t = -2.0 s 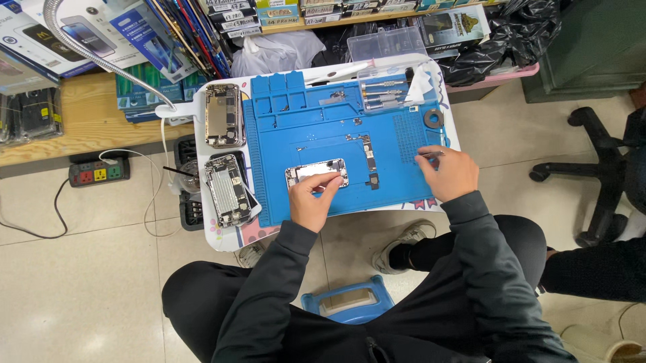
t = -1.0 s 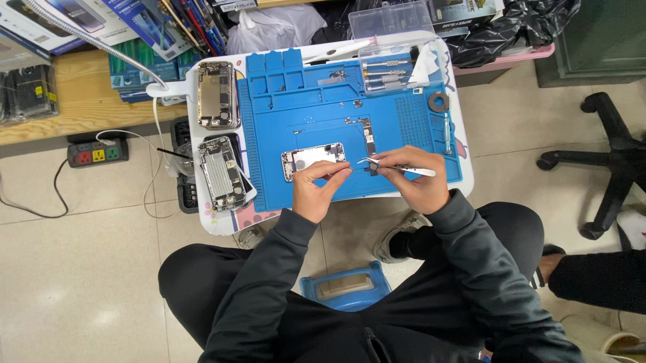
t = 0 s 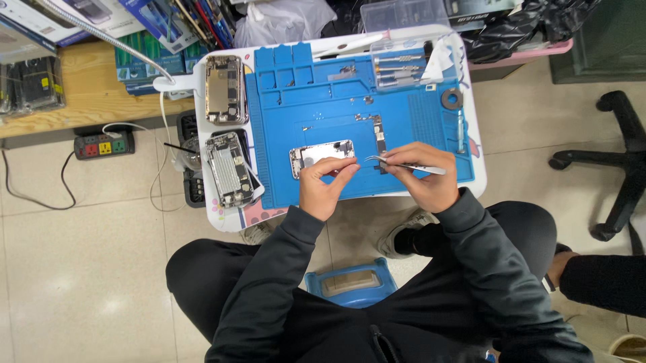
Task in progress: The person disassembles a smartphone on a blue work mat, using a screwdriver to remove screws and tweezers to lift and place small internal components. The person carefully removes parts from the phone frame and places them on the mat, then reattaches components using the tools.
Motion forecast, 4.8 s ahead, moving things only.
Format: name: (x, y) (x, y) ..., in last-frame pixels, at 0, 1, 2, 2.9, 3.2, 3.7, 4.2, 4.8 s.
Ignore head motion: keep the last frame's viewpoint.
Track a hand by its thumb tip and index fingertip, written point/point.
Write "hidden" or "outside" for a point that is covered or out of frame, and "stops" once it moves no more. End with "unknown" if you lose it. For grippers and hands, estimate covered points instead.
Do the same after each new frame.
curved metal tweezers: (408, 165) (399, 174) (403, 174) (430, 184) (429, 185) (422, 183) stops
left hand: (358, 167)/(356, 160) (360, 170)/(362, 166) (364, 172)/(366, 168) (390, 182)/(390, 177) (387, 181)/(388, 176) stops
right hand: (385, 163)/(384, 165) (376, 172)/(374, 175) (381, 172)/(382, 175) (407, 182)/(407, 182) (404, 183)/(404, 182) (401, 178)/(399, 178) stops

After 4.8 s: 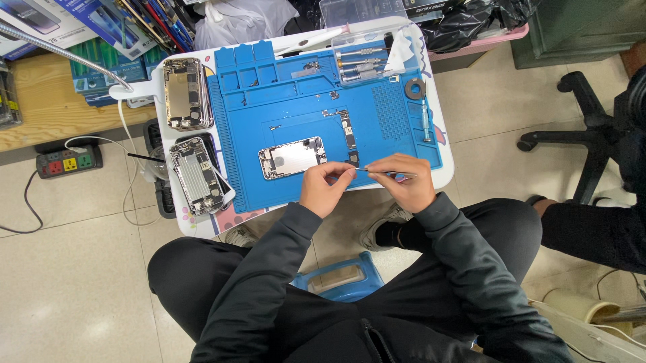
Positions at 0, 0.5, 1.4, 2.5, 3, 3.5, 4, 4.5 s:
curved metal tweezers: (390, 172) (395, 164) (382, 170) (404, 143) (388, 114) (384, 119) (384, 117) (371, 119)
left hand: (354, 171)/(356, 168) (340, 166)/(340, 159) (318, 176)/(311, 160) (321, 175)/(312, 159) (319, 172)/(310, 158) (317, 171)/(309, 159) (319, 168)/(311, 154) (321, 167)/(313, 149)
right hand: (369, 171)/(366, 171) (378, 163)/(375, 162) (380, 164)/(376, 163) (400, 134)/(400, 129) (394, 112)/(390, 108) (393, 129)/(388, 118) (389, 132)/(386, 122) (417, 119)/(425, 117)

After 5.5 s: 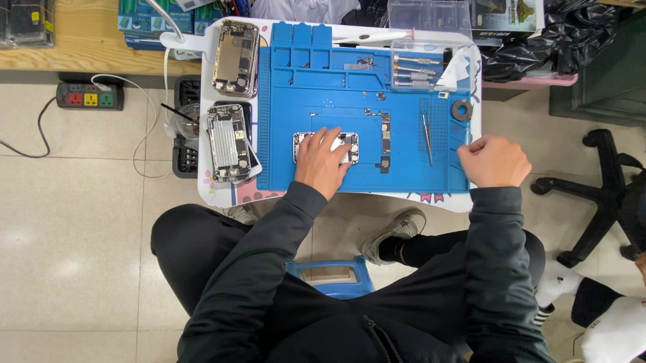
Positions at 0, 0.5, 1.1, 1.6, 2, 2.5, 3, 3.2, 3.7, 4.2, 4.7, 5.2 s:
blue and silver precision screwdriver: (472, 150) (470, 124) (435, 132) (433, 124) (432, 132) (426, 128) (391, 135) (391, 135) (384, 139) stops
right hand: (467, 148)/(470, 152) (475, 129)/(476, 121) (433, 133)/(433, 129) (430, 129)/(434, 121) (427, 126)/(431, 119) (423, 123)/(429, 118) (390, 129)/(395, 123) (385, 129)/(390, 123) (377, 135)/(380, 128) stops

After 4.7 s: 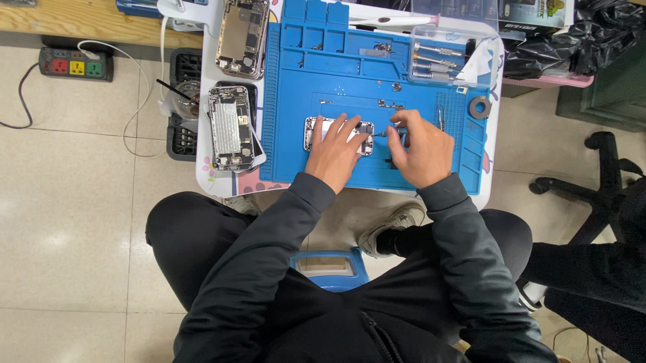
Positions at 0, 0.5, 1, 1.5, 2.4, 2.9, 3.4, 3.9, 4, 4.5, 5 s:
blue and silver precision screwdriver: (398, 133) (397, 130) (391, 129) (387, 130) (394, 129) (386, 131) (381, 131) (387, 129) (386, 130) (381, 131) (387, 130)
right hand: (390, 127)/(393, 121) (390, 126)/(394, 121) (383, 124)/(389, 125) (383, 120)/(384, 114) stops

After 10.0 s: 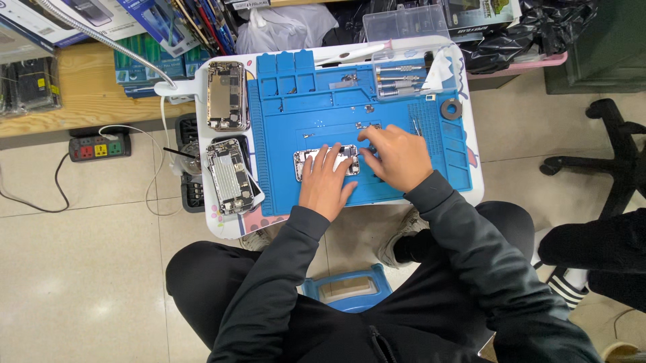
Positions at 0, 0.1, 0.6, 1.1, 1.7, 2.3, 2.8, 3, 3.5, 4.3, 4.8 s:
blue and silver precision screwdriver: (369, 149) (369, 149) (371, 147) (372, 149) (390, 141) (397, 144) (395, 146) (396, 146) (442, 130) (457, 131) hidden
left hand: (355, 181)/(349, 161) (356, 181)/(350, 161) (355, 181)/(350, 161) (354, 182)/(349, 162) (349, 161)/(344, 149) (357, 158)/(357, 148) (356, 157)/(357, 150) (355, 156)/(357, 150) (355, 158)/(357, 156) (356, 161)/(358, 160) (357, 162)/(359, 161)
right hand: (365, 150)/(361, 140) (364, 151)/(360, 140) (364, 150)/(363, 139) (365, 152)/(363, 140) (379, 140)/(386, 131) (390, 140)/(397, 134) (387, 140)/(394, 136) (387, 141)/(394, 138) (430, 125)/(440, 119) (455, 138)/(460, 126) (425, 131)/(433, 125)

